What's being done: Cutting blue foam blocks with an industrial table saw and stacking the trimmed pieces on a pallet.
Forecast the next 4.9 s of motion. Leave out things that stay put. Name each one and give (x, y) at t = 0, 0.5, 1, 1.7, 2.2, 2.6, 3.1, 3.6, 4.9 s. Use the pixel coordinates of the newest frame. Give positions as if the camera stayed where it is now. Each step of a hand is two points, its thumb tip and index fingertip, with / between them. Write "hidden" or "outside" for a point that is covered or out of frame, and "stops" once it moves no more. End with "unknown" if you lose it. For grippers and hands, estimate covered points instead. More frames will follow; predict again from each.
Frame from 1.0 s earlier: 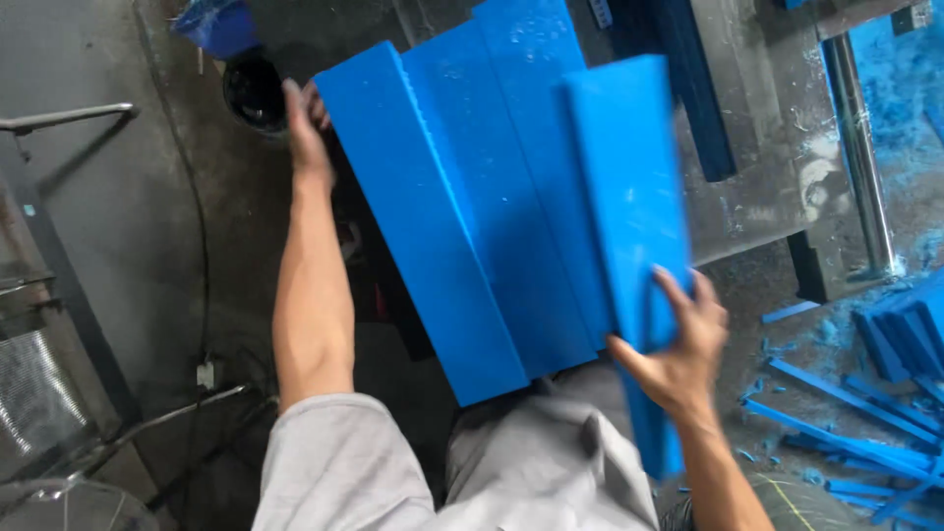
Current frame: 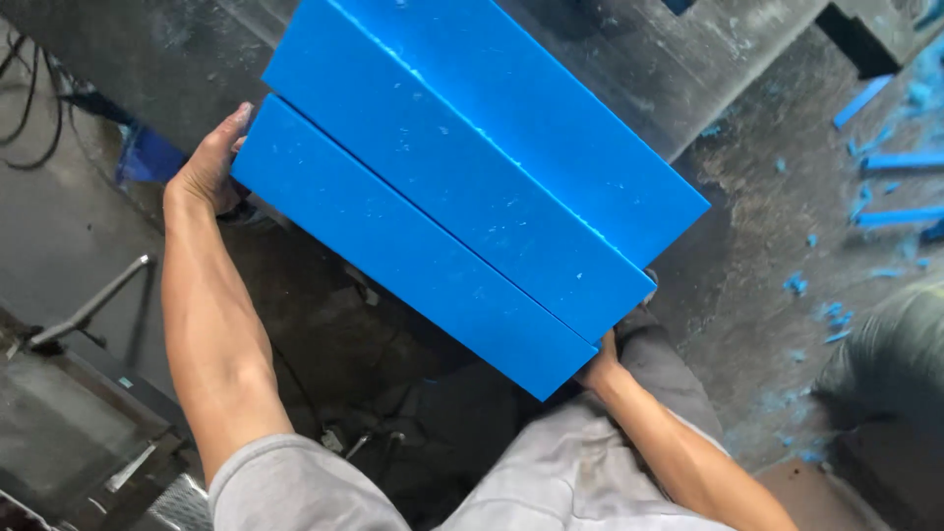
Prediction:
stack of long blue foam pieces: (413, 251) (522, 301) (624, 282) (860, 209) (905, 48) outside outside outside outside
left hand: (254, 110)/(269, 120) (365, 156)/(369, 166) (458, 148)/(481, 163) (742, 40)/(744, 80) outside outside outside outside outside
right hand: (594, 306)/(570, 306) (708, 328)/(658, 317) (771, 272)/(741, 267) (915, 250)/(886, 253) (915, 156)/(889, 155) outside outside outside outside

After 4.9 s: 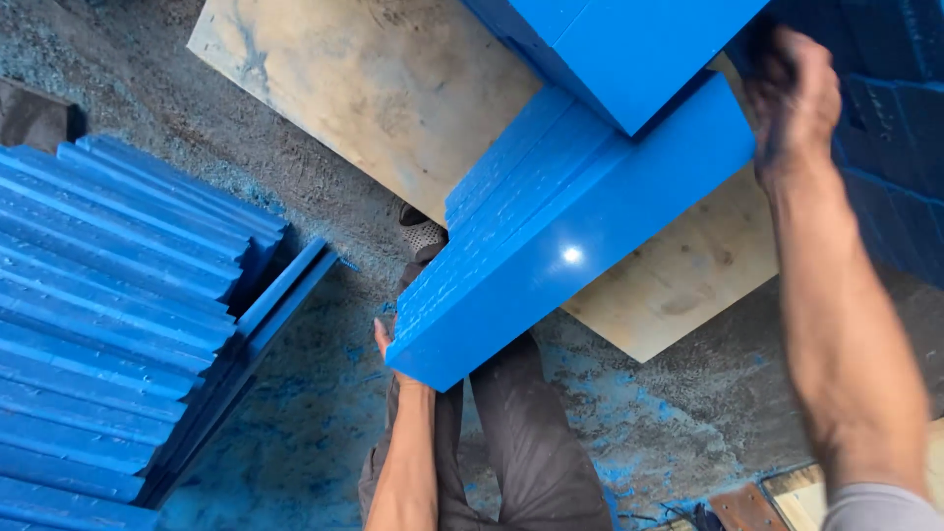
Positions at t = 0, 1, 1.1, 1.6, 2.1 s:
stack of long blue foam pieces: (561, 243) (598, 168) (609, 160) (591, 153) (498, 65)
left hand: (380, 323)/(412, 298) (415, 277)/(444, 248) (424, 276)/(452, 247) (433, 267)/(462, 241) (352, 281)/(359, 277)
right hand: (809, 38)/(780, 23) outside outside (625, 138)/(591, 115) (574, 126)/(564, 120)

